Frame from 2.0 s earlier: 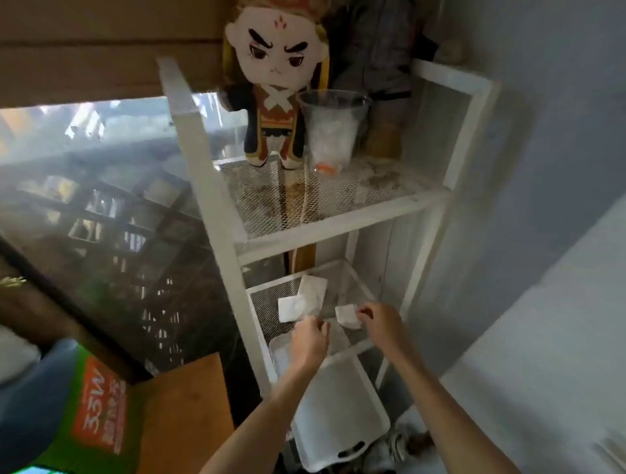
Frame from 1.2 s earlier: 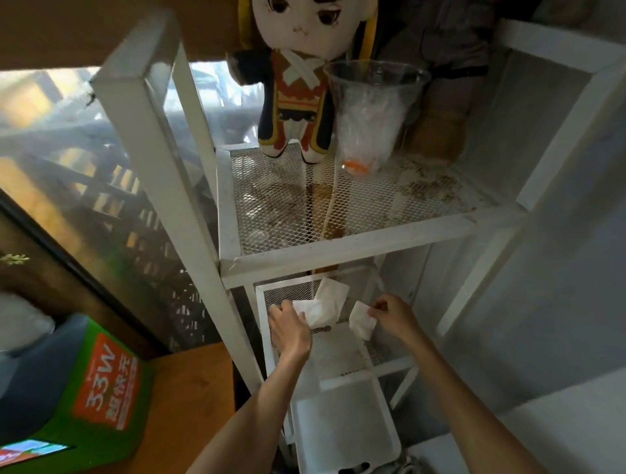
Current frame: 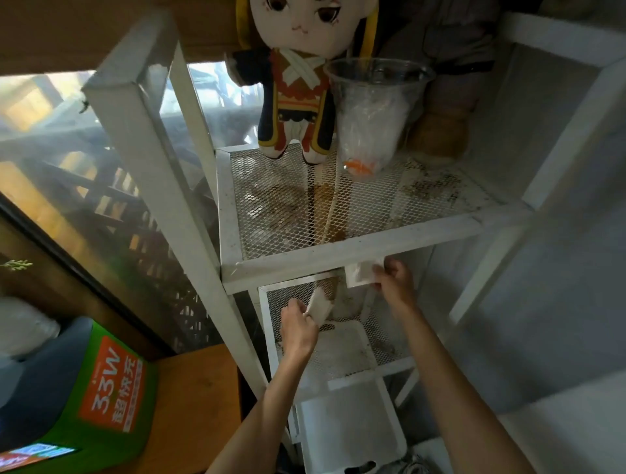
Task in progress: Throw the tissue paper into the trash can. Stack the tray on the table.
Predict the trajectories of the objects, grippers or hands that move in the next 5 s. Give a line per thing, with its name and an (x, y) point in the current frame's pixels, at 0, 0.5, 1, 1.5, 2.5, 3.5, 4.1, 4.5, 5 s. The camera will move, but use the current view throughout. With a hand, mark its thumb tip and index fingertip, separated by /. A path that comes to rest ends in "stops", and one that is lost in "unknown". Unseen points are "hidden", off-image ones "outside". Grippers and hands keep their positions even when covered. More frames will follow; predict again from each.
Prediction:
white tissue paper: (362, 273) (342, 329) (329, 370) outside outside hidden hidden hidden hidden
white tissue paper: (318, 307) (321, 360) (322, 374) outside outside hidden hidden hidden hidden
white tissue paper: (364, 274) (342, 330) (329, 373) outside outside hidden hidden hidden hidden
left hand: (308, 314)/(305, 307) (323, 348)/(326, 336) (325, 367)/(329, 360) outside outside outside unknown
right hand: (375, 268)/(378, 264) (350, 340)/(334, 323) (344, 364)/(349, 352) outside outside outside unknown

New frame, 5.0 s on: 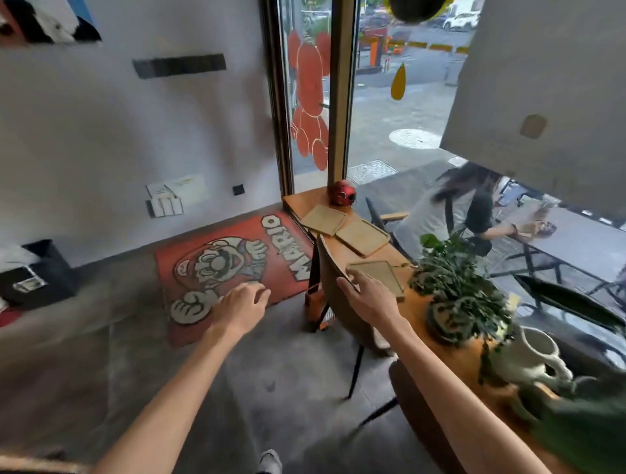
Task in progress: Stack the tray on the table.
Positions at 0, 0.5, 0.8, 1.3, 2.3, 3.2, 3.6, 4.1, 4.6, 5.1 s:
square wooden tray: (377, 278) (377, 278) (377, 278) (377, 278) (363, 223) (364, 230) (363, 237) (358, 245) (357, 240) (357, 240)
square wooden tray: (324, 220) (324, 220) (324, 220) (324, 220) (324, 220) (324, 220) (324, 220) (324, 220) (324, 219) (332, 210)
left hand: (268, 289)/(265, 288) (312, 220)/(310, 226) (348, 230)/(344, 236) (363, 256)/(363, 258) (341, 218)/(345, 216) (341, 230)/(346, 225) (342, 230)/(345, 231) (342, 235)/(344, 237) (311, 213)/(308, 210) (319, 201)/(320, 198)
right hand: (340, 277)/(347, 269) (365, 238)/(370, 244) (385, 260)/(386, 266) (382, 290)/(392, 304) (377, 237)/(386, 236) (376, 245)/(384, 243) (376, 251)/(382, 253) (368, 259)/(380, 266) (335, 219)/(344, 221) (346, 214)/(352, 215)

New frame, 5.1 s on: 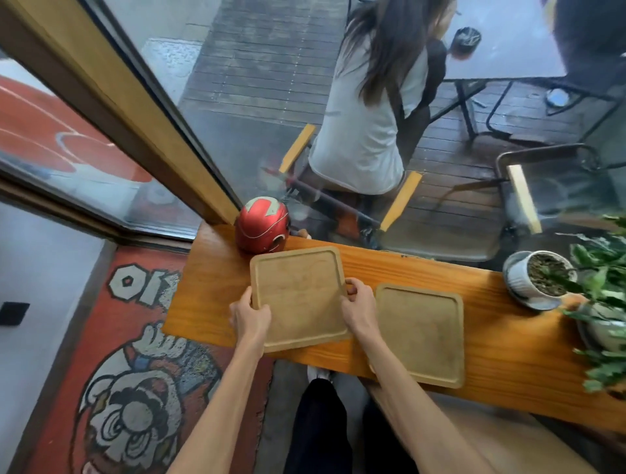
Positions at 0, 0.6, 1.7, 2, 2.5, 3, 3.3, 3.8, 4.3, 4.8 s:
square wooden tray: (419, 334) hidden hidden hidden hidden hidden (435, 325) (451, 322) (451, 332) (446, 335)
square wooden tray: (419, 336) hidden hidden hidden hidden hidden (435, 320) (452, 311) (451, 320) (448, 319)
square wooden tray: (300, 298) (424, 332) (417, 335) (419, 336) (418, 336) (417, 331) (426, 334) (440, 342) (439, 343) (435, 347)
left hand: (263, 307)/(248, 289) (399, 327)/(378, 303) (386, 330)/(374, 311) (385, 311)/(366, 298) (390, 305)/(385, 304) (381, 310)/(368, 292) (390, 307)/(380, 284) (389, 332)/(397, 297) (400, 343)/(399, 303) (411, 335)/(397, 286)
right hand: (344, 295)/(347, 279) (469, 348)/(472, 333) (467, 333)/(452, 342) (479, 313)/(462, 324) (471, 301)/(456, 319) (459, 332)/(468, 316) (468, 340)/(486, 321) (480, 359)/(487, 322) (479, 355)/(488, 320) (464, 346)/(486, 312)

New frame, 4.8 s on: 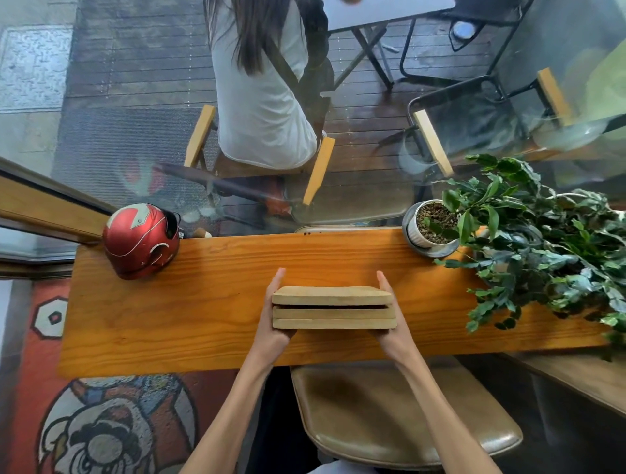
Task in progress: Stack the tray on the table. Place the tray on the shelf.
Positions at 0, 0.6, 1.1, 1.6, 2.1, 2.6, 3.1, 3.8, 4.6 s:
square wooden tray: (334, 324) (334, 321) (333, 282) (332, 296) (340, 329) outside outside outside outside
left hand: (305, 320)/(283, 273) (298, 317)/(295, 287) (294, 273)/(291, 257) (294, 267)/(292, 277) (284, 322)/(287, 315) (513, 448)/(497, 424) outside outside outside
right hand: (356, 317)/(378, 276) (364, 316)/(366, 284) (367, 273)/(369, 254) (374, 264)/(365, 277) (387, 288)/(375, 302) outside unknown

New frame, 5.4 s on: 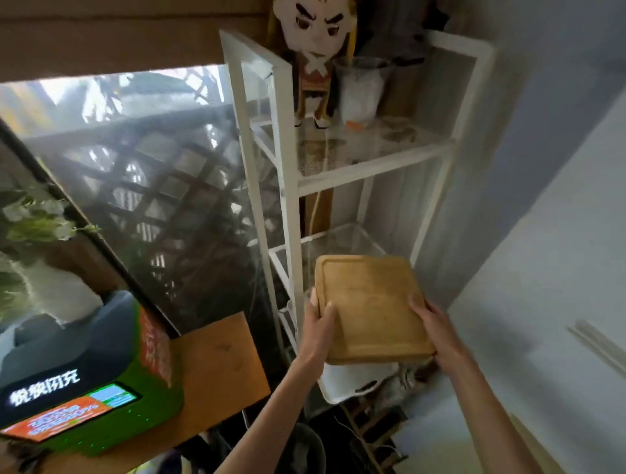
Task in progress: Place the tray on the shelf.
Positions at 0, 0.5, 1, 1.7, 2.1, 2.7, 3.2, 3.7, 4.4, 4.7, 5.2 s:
square wooden tray: (372, 307) (335, 251) (321, 253) stops
left hand: (335, 301)/(326, 283) (307, 257)/(299, 260) (297, 265)/(293, 262) (300, 272)/(280, 268) (293, 268)/(279, 267) (298, 275)/(285, 274) (297, 278)/(282, 276) (298, 277)/(281, 276) (332, 291)/(288, 279) (314, 303)/(286, 280) (315, 300)/(285, 278)
right hand: (407, 293)/(400, 299) (356, 232)/(352, 240) (342, 237)/(341, 251) (348, 241)/(343, 242) (348, 238)/(343, 239) (347, 286)/(351, 247) (343, 288)/(348, 245) (344, 287)/(348, 255) (346, 284)/(354, 250) (349, 277)/(353, 253) (346, 284)/(354, 251)

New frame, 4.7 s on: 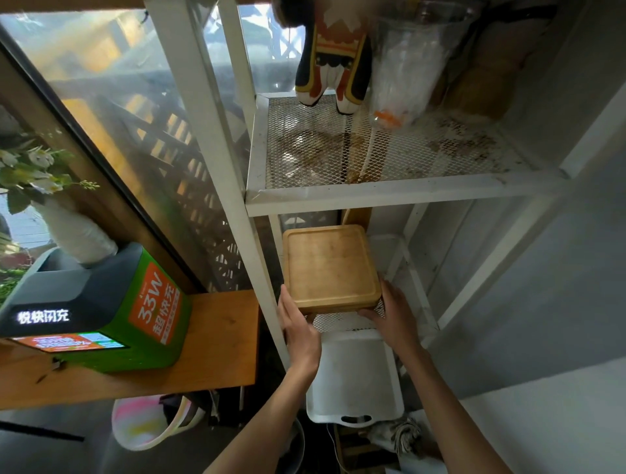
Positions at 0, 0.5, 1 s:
left hand: (305, 321)/(281, 286) (307, 319)/(280, 284) (318, 336)/(309, 291)
right hand: (354, 307)/(376, 276) (353, 312)/(379, 274) (346, 326)/(366, 284)

